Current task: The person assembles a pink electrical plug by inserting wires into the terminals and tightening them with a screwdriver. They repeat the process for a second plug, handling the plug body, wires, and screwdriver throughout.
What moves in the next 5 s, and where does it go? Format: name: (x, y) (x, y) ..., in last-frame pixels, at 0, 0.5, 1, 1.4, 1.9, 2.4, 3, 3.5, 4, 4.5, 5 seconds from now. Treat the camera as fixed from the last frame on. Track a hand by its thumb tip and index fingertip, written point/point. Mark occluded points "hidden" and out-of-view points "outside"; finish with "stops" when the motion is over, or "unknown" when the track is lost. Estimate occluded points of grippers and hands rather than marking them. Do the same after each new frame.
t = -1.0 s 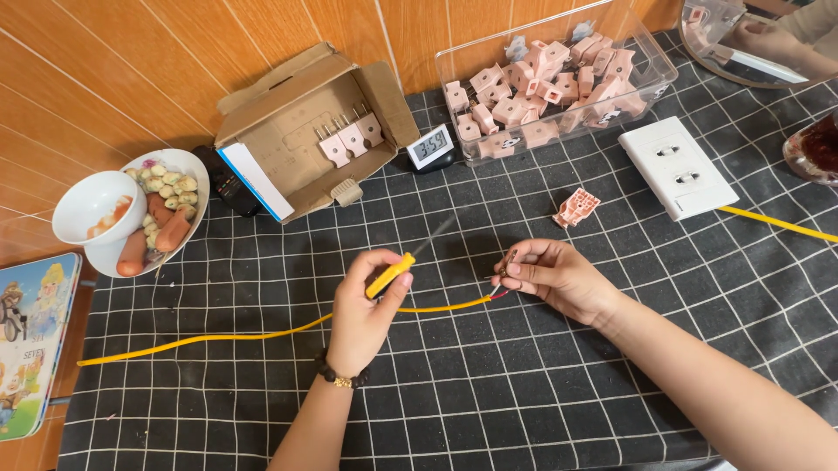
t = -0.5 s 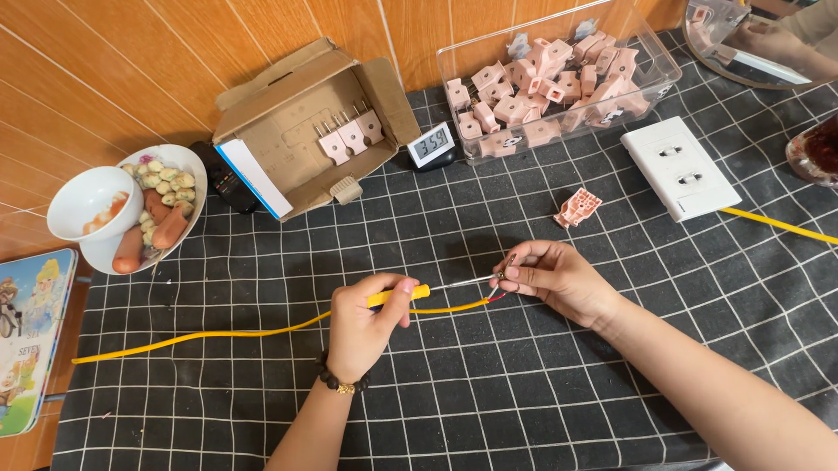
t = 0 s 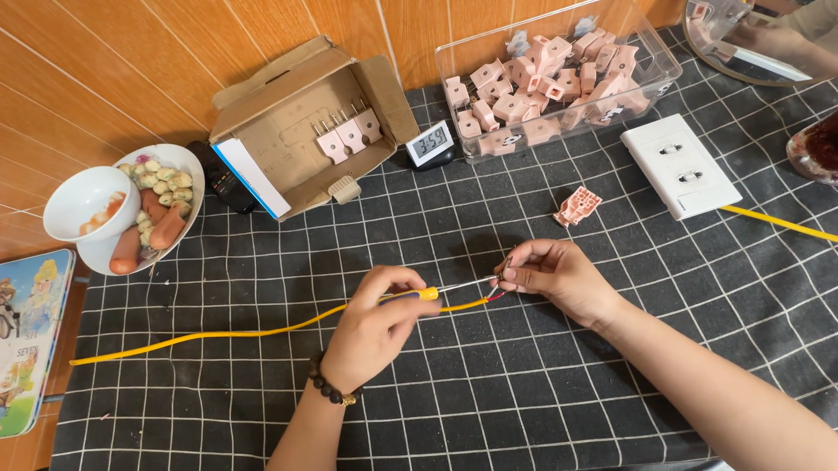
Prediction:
yellow-handled screwdriver: (428, 293) (428, 295) (433, 296) (409, 273) (404, 262) (398, 268) stops
yellow cable with stripped wires: (285, 330) (285, 331) (284, 333) (278, 334) (276, 330) (276, 332) (275, 336) (272, 343) stops
metal plug pin terminal: (504, 268) (506, 271) (507, 269) (502, 272) (494, 277) (477, 246) (479, 247) (474, 247) (480, 251) (476, 256) (487, 263)
left hand: (419, 301)/(431, 295) (420, 298)/(426, 276) (427, 305)/(438, 287) (401, 280)/(410, 263) (434, 296)/(434, 278) (453, 306)/(453, 291) (456, 307)/(456, 291) (456, 307)/(456, 296) (462, 310)/(461, 301) (459, 311)/(458, 310) (466, 318)/(466, 309)

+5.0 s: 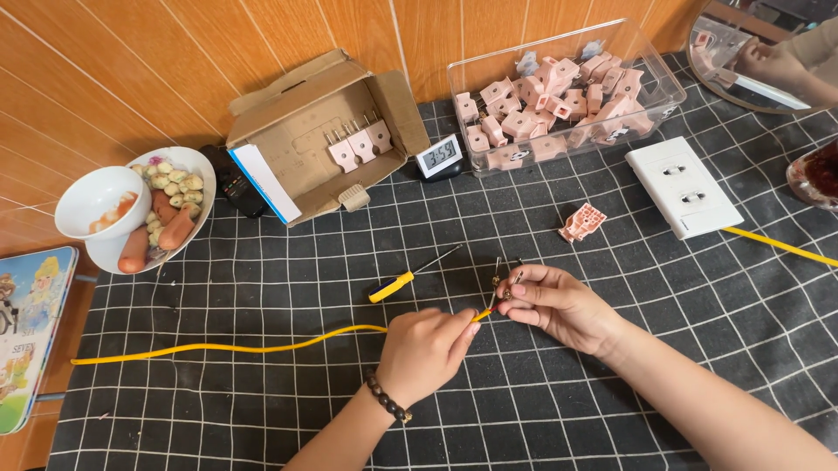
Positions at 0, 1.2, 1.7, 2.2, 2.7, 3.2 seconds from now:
yellow-handled screwdriver: (410, 276) (424, 297) (427, 297) (433, 299) (434, 298) (428, 287)
left hand: (475, 325)/(474, 317) (417, 288)/(420, 294) (424, 300)/(432, 280) (423, 302)/(438, 295) (426, 304)/(436, 294) (420, 297)/(432, 287)

